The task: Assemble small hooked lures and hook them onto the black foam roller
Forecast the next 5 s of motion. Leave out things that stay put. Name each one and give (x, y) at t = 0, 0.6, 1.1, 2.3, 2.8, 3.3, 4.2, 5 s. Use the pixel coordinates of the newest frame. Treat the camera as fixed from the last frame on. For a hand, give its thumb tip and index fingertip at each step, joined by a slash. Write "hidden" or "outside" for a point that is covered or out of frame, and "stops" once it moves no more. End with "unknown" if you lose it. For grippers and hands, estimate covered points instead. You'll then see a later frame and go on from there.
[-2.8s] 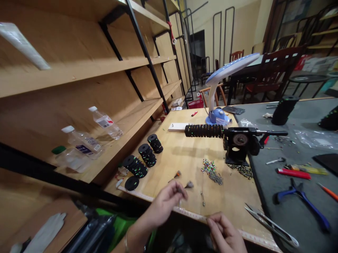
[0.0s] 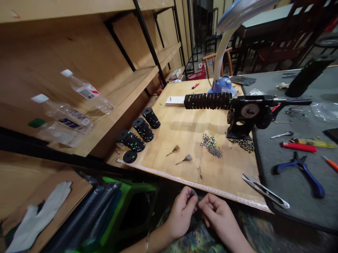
pale tufted wire bundle: (192, 195) (193, 194) (194, 198) (201, 202) (196, 202) (194, 201) (190, 197) (186, 196)
fishing line rig with small metal fittings: (200, 173) (200, 173) (200, 173) (200, 173) (200, 173) (200, 173) (207, 187) (206, 190)
left hand: (199, 195)/(195, 201) (197, 196)/(195, 201) (196, 199)/(197, 203) (198, 202)/(199, 207) (202, 203)/(198, 206) (202, 203)/(198, 205) (190, 185)/(188, 190) (190, 191)/(185, 196)
right hand: (198, 199)/(204, 211) (197, 198)/(204, 209) (199, 197)/(202, 206) (204, 191)/(205, 197) (206, 191)/(207, 198) (205, 194)/(205, 201) (205, 206)/(208, 212) (204, 196)/(204, 201)

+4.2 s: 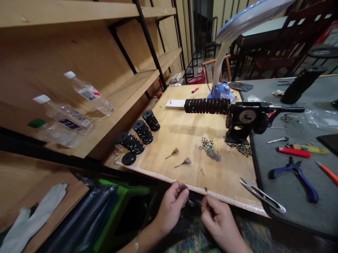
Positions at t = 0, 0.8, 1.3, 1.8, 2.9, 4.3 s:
pale tufted wire bundle: (189, 200) (185, 199) (188, 200) (190, 201) (190, 207) (197, 206)
fishing line rig with small metal fittings: (205, 190) (207, 194) (207, 194) (208, 194) (196, 201) (197, 200)
left hand: (189, 189)/(187, 193) (189, 195)/(183, 200) (194, 198)/(188, 202) (194, 200)/(190, 203) (196, 206)/(193, 210) (196, 207)/(201, 211)
right hand: (204, 210)/(206, 216) (203, 200)/(203, 205) (199, 209)/(199, 214) (197, 210)/(197, 215) (196, 202)/(194, 203) (199, 199)/(195, 198)

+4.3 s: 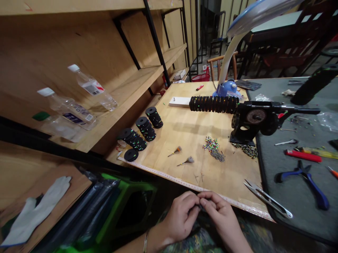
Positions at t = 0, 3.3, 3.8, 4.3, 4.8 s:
fishing line rig with small metal fittings: (200, 200) hidden hidden hidden (225, 191)

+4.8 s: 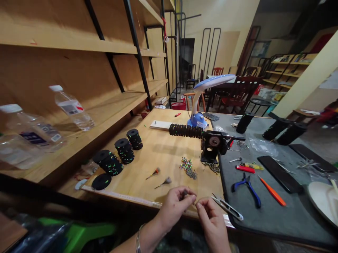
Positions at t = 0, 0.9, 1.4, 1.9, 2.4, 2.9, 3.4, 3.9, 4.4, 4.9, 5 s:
pale tufted wire bundle: hidden (174, 190) (156, 185) (143, 182) stops
gray tufted wire bundle: (165, 182) (165, 182) (165, 182) (167, 181) (180, 203) (183, 211) (182, 209) (176, 209) (176, 212) (179, 214) (180, 213)
fishing line rig with small metal fittings: (195, 203) (185, 196) (190, 202) stops
left hand: (197, 196)/(194, 198) (181, 187)/(182, 193) (148, 174)/(150, 173) (165, 184)/(169, 179) (187, 205)/(181, 207) (189, 213)/(181, 218) (190, 213)/(183, 215) (187, 210)/(182, 217) (188, 214)/(182, 220) (188, 216)/(184, 224) (189, 214)/(184, 223)
right hand: (197, 202)/(197, 209) (185, 198)/(186, 204) (192, 200)/(191, 210) (195, 201)/(193, 211) (191, 206)/(189, 214) (189, 210)/(187, 216) (190, 209)/(189, 216) (189, 213)/(189, 225) (186, 212)/(185, 220) stops

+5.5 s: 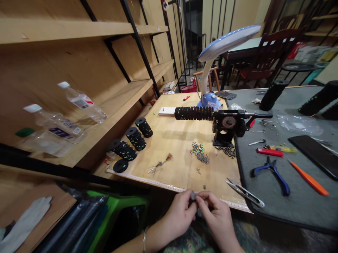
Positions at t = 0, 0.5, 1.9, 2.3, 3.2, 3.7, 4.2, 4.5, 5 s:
gray tufted wire bundle: (193, 196) (190, 192) (191, 198) (192, 199) (192, 199) (185, 197) (163, 184) (150, 170) (162, 172)
fishing line rig with small metal fittings: (204, 188) (204, 188) (204, 188) (204, 188) (203, 189) (203, 188) (183, 188) (190, 173) (192, 173)
left hand: (201, 200)/(197, 207) (199, 194)/(193, 200) (192, 198)/(192, 203) (192, 199)/(194, 205) (196, 203)/(194, 209) (196, 197)/(195, 202) (179, 186)/(176, 191) (165, 173)/(166, 174) (178, 175)/(174, 179)
right hand: (196, 197)/(196, 202) (200, 196)/(201, 204) (199, 198)/(202, 209) (200, 196)/(201, 207) (205, 192)/(204, 200) (198, 193)/(197, 200) (187, 188)/(187, 195) (192, 173)/(192, 179) (197, 173)/(192, 172)

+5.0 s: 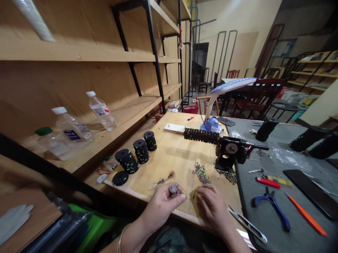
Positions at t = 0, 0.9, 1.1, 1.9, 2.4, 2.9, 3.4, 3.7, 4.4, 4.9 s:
silver thread snips: (247, 224) (247, 224) (247, 224) (247, 224) (247, 224) (242, 216) (218, 218) (213, 218) (221, 205) (235, 213)
gray tufted wire bundle: (173, 190) (161, 169) (162, 170) (166, 175) stops
fishing line rig with small metal fittings: (195, 195) (195, 199) (196, 200) (207, 209) (209, 207) (195, 195) (195, 195) (195, 196) (198, 198) hidden
left hand: (187, 195)/(182, 198) (159, 170)/(161, 170) (167, 173)/(168, 168) (212, 204)/(209, 203) (212, 203)/(208, 208) (212, 209)/(207, 215) (212, 215)/(207, 219) (210, 218)/(207, 223) (194, 197)/(191, 204) (185, 184)/(183, 191)
right hand: (200, 195)/(195, 194) (202, 200)/(200, 207) (203, 201)/(201, 206) (209, 211)/(205, 217) (215, 217)/(211, 213) (241, 220)/(238, 221) (218, 222)/(214, 221) (214, 220)/(213, 226) (220, 212)/(215, 206) (232, 222)/(226, 216)

